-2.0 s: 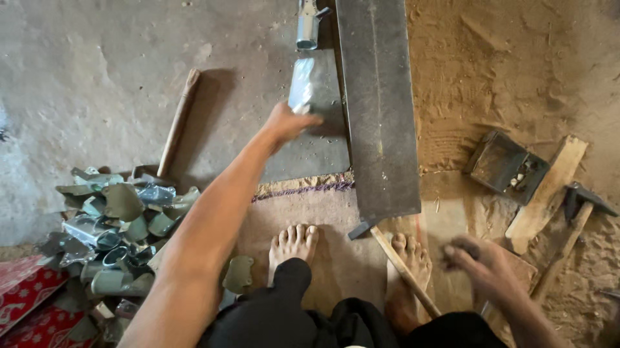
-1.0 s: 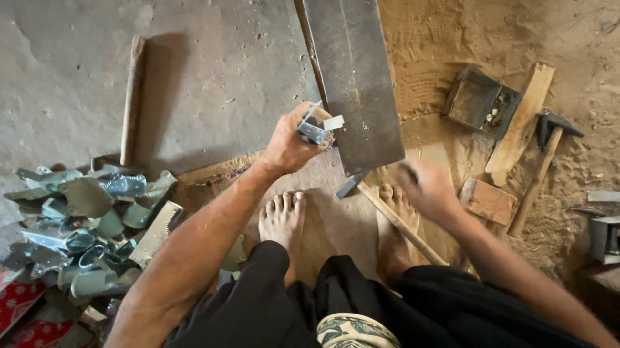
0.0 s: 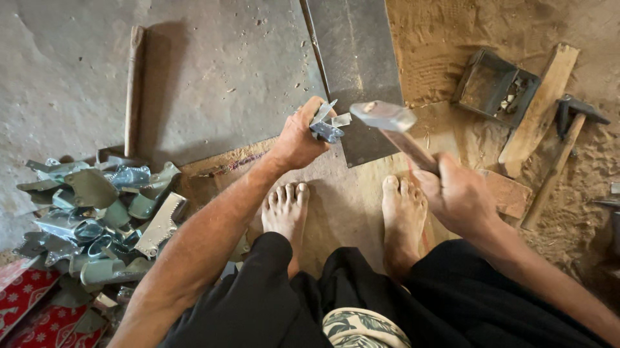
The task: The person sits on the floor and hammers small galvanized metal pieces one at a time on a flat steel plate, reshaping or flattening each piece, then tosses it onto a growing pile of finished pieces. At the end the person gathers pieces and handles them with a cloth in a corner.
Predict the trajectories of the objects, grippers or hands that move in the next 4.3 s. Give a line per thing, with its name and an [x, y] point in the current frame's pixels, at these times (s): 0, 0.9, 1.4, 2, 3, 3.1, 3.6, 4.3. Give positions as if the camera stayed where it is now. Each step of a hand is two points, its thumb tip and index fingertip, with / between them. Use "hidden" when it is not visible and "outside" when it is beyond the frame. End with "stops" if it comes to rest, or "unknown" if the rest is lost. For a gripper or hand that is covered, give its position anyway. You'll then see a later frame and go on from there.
small wooden-handled hammer: [407, 145] [385, 139] [393, 133] [418, 124] [387, 209] stops
galvanized metal tube bracket: [327, 124] [325, 124] [324, 123] [311, 110] [403, 174] [400, 185] [304, 201] hidden
left hand: [327, 139]/[328, 117] [326, 138]/[326, 115] [324, 137]/[322, 111] [322, 129]/[308, 99] [393, 206]/[391, 149] [399, 195]/[398, 154] [307, 186]/[308, 175] [152, 125]/[137, 106]
right hand: [417, 170]/[428, 167] [407, 170]/[422, 164] [407, 164]/[417, 184] [417, 147]/[424, 150] [410, 176]/[401, 161] [402, 178]/[391, 166] [376, 167]/[374, 152] [461, 94]/[460, 95]

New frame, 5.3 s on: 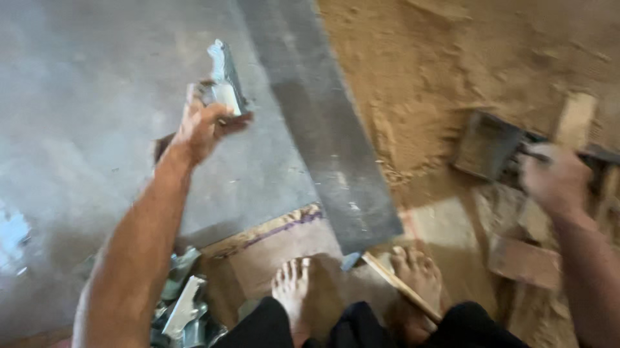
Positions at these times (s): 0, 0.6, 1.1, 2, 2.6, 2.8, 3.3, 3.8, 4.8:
small wooden-handled hammer: [390, 277] [390, 277] [390, 277] [390, 277] [415, 277] [423, 256] [375, 210] [389, 223] [391, 197]
galvanized metal tube bracket: [226, 81] [249, 176] [233, 190] [289, 187] [304, 198] [304, 197] [306, 198] [309, 197] [297, 191]
left hand: [228, 110]/[212, 86] [245, 175]/[244, 170] [243, 206]/[222, 186] [313, 206]/[303, 176] [316, 202]/[315, 188] [314, 204]/[316, 190] [314, 203]/[315, 187] [315, 203]/[314, 187] [309, 193]/[296, 174]
right hand: [526, 158]/[529, 150] [376, 186]/[373, 182] [334, 194]/[332, 189] [401, 265]/[406, 248] [431, 300]/[447, 291] [432, 279]/[436, 250] [397, 238]/[422, 238] [397, 239]/[419, 234] [407, 215]/[418, 215]

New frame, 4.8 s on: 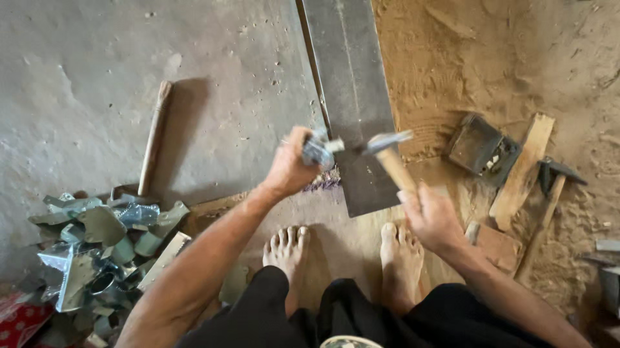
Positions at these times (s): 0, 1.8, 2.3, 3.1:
galvanized metal tube bracket: [319, 151] outside outside outside
left hand: [323, 160]/[316, 138] outside outside outside
right hand: [406, 191]/[414, 193] [21, 342]/[25, 312] outside outside

